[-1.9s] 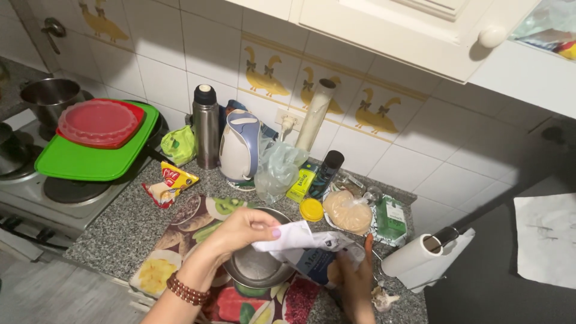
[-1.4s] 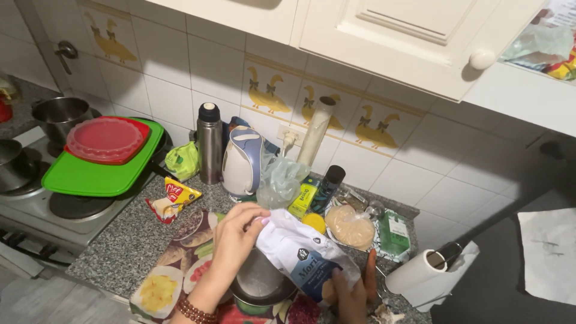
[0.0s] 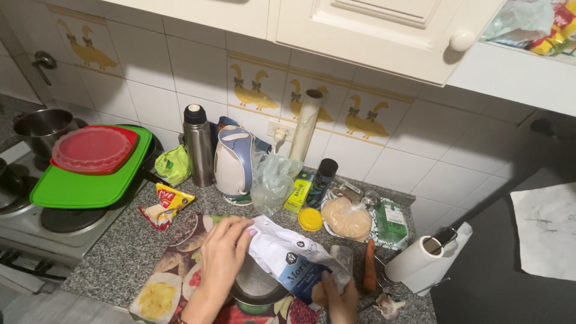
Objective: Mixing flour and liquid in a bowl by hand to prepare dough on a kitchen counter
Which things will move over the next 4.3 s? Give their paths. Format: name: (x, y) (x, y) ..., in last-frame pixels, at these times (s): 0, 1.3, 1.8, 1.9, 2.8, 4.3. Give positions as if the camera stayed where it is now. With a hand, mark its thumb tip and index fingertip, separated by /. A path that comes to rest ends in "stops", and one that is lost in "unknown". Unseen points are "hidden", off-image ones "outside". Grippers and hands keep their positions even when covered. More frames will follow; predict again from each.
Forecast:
crumpled, nearly empty flour bag: (295, 261) (304, 257) (289, 253) (280, 252) (257, 242) (263, 233)
steel mixing bowl: (258, 277) (258, 277) (258, 277) (258, 277) (258, 277) (246, 262)
left hand: (253, 232)/(251, 222) (258, 244)/(257, 252) (223, 244)/(223, 239) (218, 252)/(220, 244) (283, 262)/(237, 225) (235, 291)/(235, 280)
right hand: (327, 273)/(332, 266) (338, 261)/(345, 247) (317, 247)/(315, 230) (295, 244)/(300, 218) (267, 261)/(262, 230) (288, 241)/(278, 225)

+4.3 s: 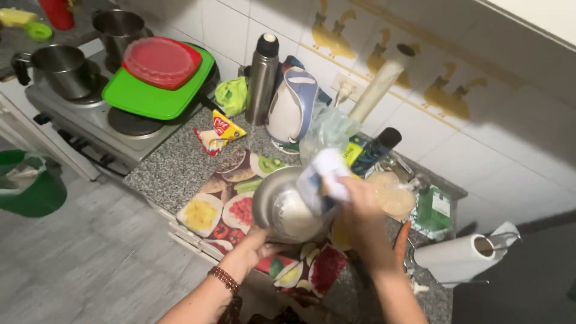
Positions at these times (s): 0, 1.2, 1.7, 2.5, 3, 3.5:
crumpled, nearly empty flour bag: (322, 183) (318, 189) (298, 179) (307, 163) (306, 166) (302, 177)
left hand: (272, 228)/(273, 219) (253, 247)/(261, 240) (255, 248)/(262, 241) (253, 251)/(258, 245) (253, 250)/(258, 245) (263, 252)/(267, 248)
right hand: (345, 197)/(340, 179) (337, 201)/(342, 188) (320, 185)/(315, 168) (323, 179)/(322, 164) (334, 191)/(329, 170) (329, 187)/(319, 164)

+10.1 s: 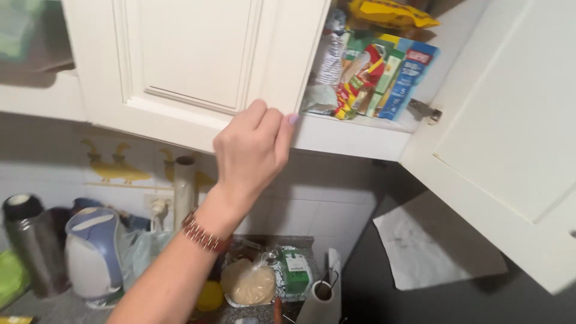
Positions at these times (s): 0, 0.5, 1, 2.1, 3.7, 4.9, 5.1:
full Morixe flour bag: hidden (194, 7) outside outside outside outside outside
cream cabinet door with round knob, hinged on the left: (198, 61) (76, 110) outside (205, 101) hidden hidden hidden
left hand: (296, 117)/(275, 134) outside/(26, 246) outside (309, 159)/(296, 129) outside outside outside

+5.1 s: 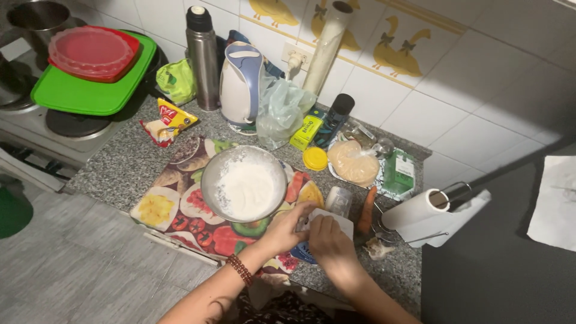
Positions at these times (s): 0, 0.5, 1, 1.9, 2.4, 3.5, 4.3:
full Morixe flour bag: (322, 234) (315, 236) (314, 236) (319, 235) (306, 225) (308, 225) (311, 227)
left hand: (311, 235)/(317, 204) (313, 236)/(319, 205) (311, 236)/(315, 205) (323, 220)/(325, 205) (297, 207)/(289, 189) (299, 205)/(301, 198) (305, 206)/(314, 189)
right hand: (318, 223)/(322, 229) (325, 231)/(328, 217) (323, 222)/(325, 226) (340, 225)/(340, 221) (317, 187)/(313, 186) (323, 198)/(322, 187) (325, 204)/(324, 200)

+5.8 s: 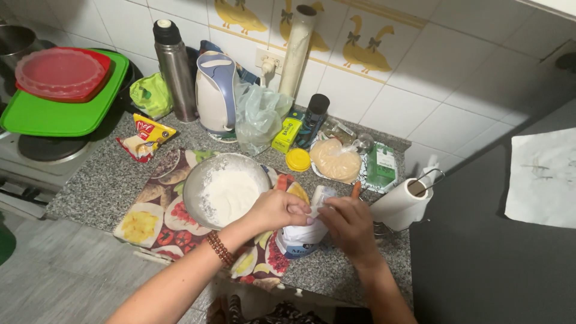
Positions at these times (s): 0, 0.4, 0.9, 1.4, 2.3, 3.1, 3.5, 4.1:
full Morixe flour bag: (301, 234) (301, 235) (303, 239) (308, 229) (316, 231) (273, 207) (277, 212) (278, 213)
left hand: (310, 223)/(311, 212) (311, 221)/(312, 212) (303, 213)/(300, 212) (305, 198)/(306, 190) (317, 249)/(304, 220) (259, 200)/(294, 205) (264, 205)/(301, 210) (269, 205)/(300, 221)
right hand: (318, 213)/(320, 207) (320, 226)/(318, 225) (316, 218)/(316, 219) (331, 235)/(328, 232) (324, 245)/(326, 206) (249, 206)/(273, 187) (247, 212)/(274, 183) (252, 211)/(277, 195)

